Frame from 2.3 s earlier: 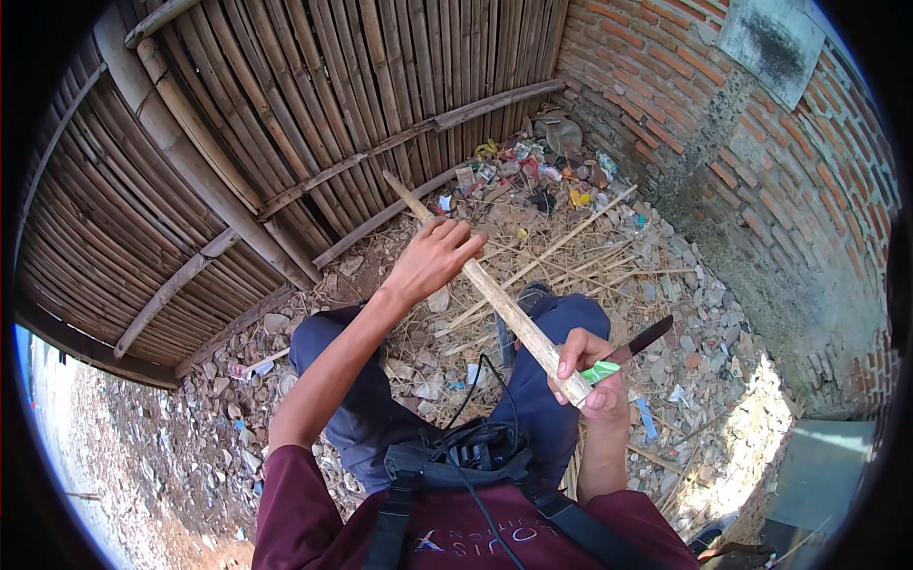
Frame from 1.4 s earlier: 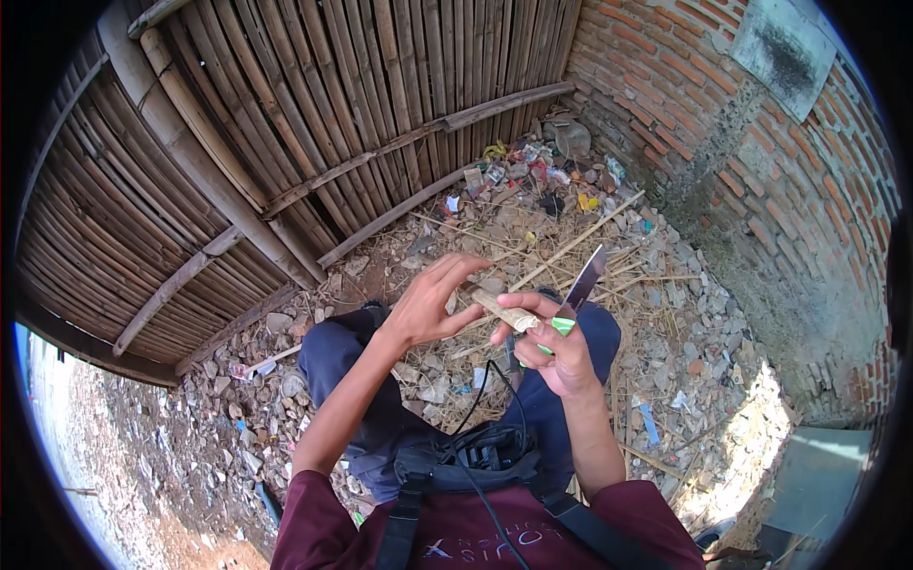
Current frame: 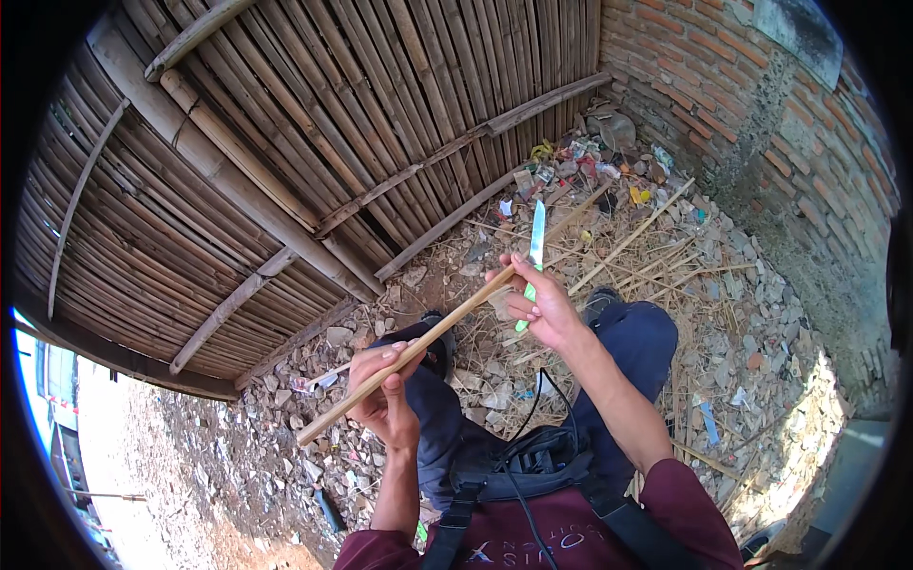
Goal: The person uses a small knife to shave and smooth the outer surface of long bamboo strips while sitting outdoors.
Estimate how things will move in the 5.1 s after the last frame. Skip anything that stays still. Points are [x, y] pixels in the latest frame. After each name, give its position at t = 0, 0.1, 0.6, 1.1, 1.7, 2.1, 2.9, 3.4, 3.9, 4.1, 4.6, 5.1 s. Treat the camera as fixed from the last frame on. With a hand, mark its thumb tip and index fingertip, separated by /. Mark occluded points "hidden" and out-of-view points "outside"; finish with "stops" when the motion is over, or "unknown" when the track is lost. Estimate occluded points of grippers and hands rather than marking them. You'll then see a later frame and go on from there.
long pale bamboo strip: [492, 286] [508, 279] [575, 173] [526, 126] [497, 162] [505, 168] [529, 163] [586, 168] [526, 160] [523, 160] [524, 159] [560, 163]
small knife with green handle: [535, 262] [555, 244] [587, 170] [583, 168] [520, 221] [521, 229] [537, 206] [620, 145] [532, 231] [529, 231] [535, 209] [593, 165]
left hand: [388, 374]/[387, 351] [431, 377]/[422, 353] [528, 315]/[535, 318] [526, 228]/[520, 250] [516, 253]/[506, 252] [511, 256]/[505, 252] [512, 264]/[506, 260] [528, 292]/[520, 291] [532, 281]/[508, 287] [529, 282]/[505, 286] [529, 279]/[506, 286] [539, 291]/[515, 298]
right hand: [521, 256]/[497, 259] [539, 238]/[524, 243] [570, 173]/[559, 181] [574, 170]/[567, 156] [533, 226]/[520, 214] [532, 232]/[519, 220] [545, 198]/[540, 187] [616, 155]/[612, 154] [549, 231]/[537, 225] [543, 234]/[531, 227] [542, 210]/[540, 206] [593, 175]/[586, 169]

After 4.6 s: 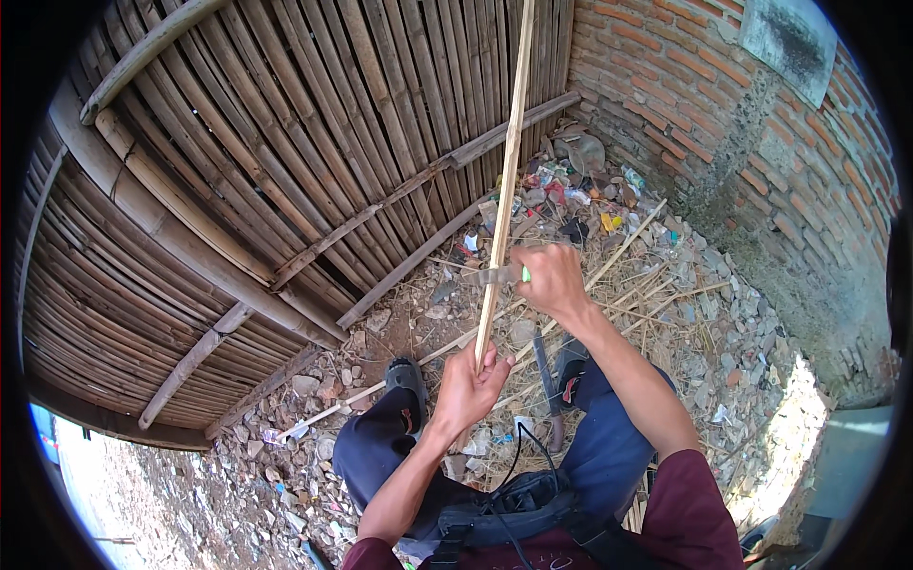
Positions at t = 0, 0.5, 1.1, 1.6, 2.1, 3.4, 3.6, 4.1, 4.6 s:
long pale bamboo strip: [504, 218] [545, 222] [494, 214] [481, 211] [469, 223] [534, 222] [538, 225] [587, 224] [509, 223]
small knife with green handle: [515, 274] [578, 216] [512, 292] [496, 293] [489, 290] [562, 197] [568, 195] [630, 200] [538, 258]
left hand: [513, 359]/[487, 369] [524, 370]/[498, 380] [508, 351]/[486, 362] [502, 349]/[480, 359] [501, 348]/[477, 359] [513, 370]/[487, 379] [512, 373]/[485, 382] [505, 371]/[504, 400] [469, 335]/[499, 347]
right hand: [522, 274]/[520, 269] [578, 229]/[570, 220] [521, 293]/[504, 281] [498, 312]/[499, 281] [494, 303]/[499, 285] [562, 213]/[570, 214] [574, 201]/[580, 204] [624, 193]/[626, 204] [550, 263]/[556, 264]

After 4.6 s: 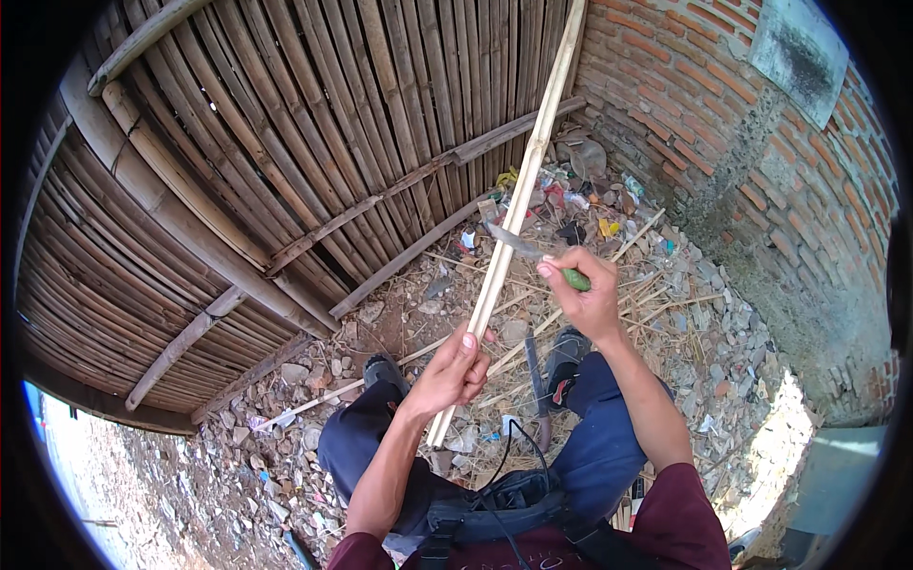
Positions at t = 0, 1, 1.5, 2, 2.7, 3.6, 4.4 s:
long pale bamboo strip: [514, 221] [483, 233] [485, 229] [497, 218] [523, 194] [540, 196] [547, 192]
small knife with green handle: [541, 256] [483, 321] [489, 303] [523, 260] [561, 232] [543, 255] [552, 238]
left hand: [468, 329]/[496, 343] [440, 338]/[454, 381] [454, 336]/[455, 377] [464, 339]/[461, 380] [468, 336]/[473, 364] [464, 350]/[460, 375] [459, 361]/[458, 383]
right hand: [552, 262]/[558, 264] [487, 332]/[496, 329] [493, 316]/[499, 313] [530, 269]/[537, 270] [563, 242]/[568, 242] [548, 268]/[556, 266] [555, 251]/[563, 250]

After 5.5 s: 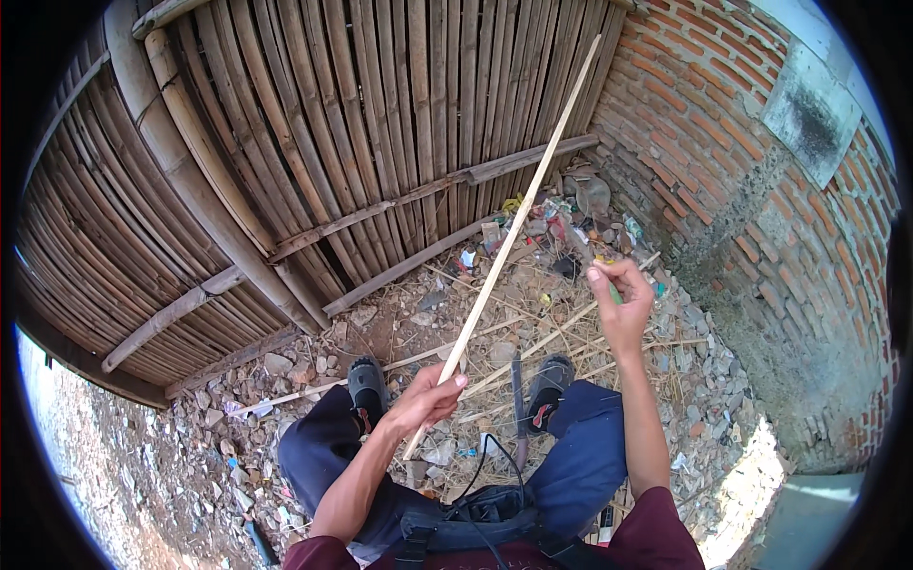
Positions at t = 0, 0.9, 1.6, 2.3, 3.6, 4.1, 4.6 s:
long pale bamboo strip: [512, 235] [506, 240] [519, 238] [518, 238] [497, 238] [505, 235] [546, 224]
small knife with green handle: [595, 266] [485, 336] [497, 334] [498, 329] [489, 337] [495, 330] [539, 292]
left hand: [462, 372]/[446, 389] [466, 360]/[460, 380] [464, 363]/[468, 381] [471, 364]/[473, 380] [454, 348]/[457, 377] [461, 353]/[458, 383] [470, 362]/[464, 388]
right hand: [595, 270]/[598, 274] [490, 349]/[491, 339] [498, 343]/[504, 339] [502, 338]/[507, 336] [493, 346]/[497, 342] [503, 336]/[509, 335] [543, 302]/[548, 300]

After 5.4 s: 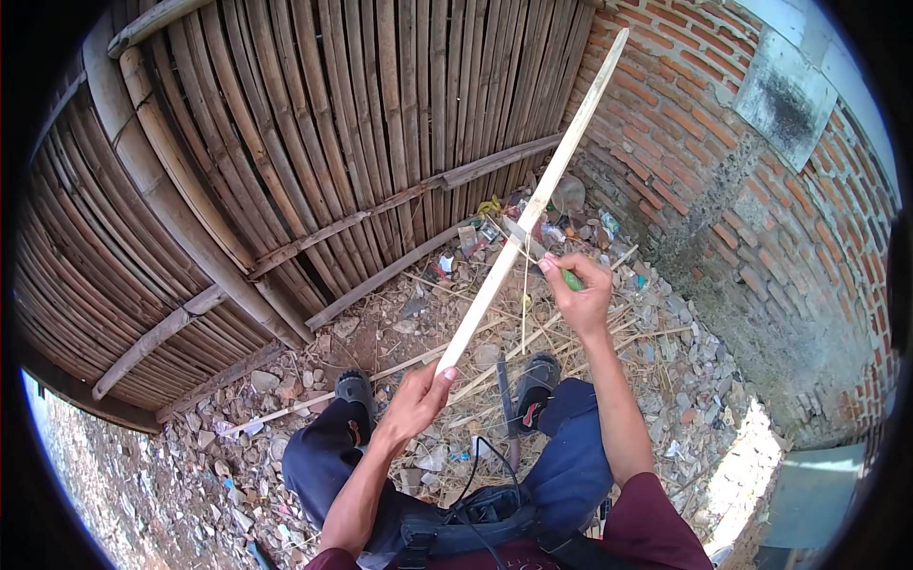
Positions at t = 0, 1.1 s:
long pale bamboo strip: [519, 235] [556, 244]
left hand: [454, 370]/[447, 389] [480, 384]/[470, 391]

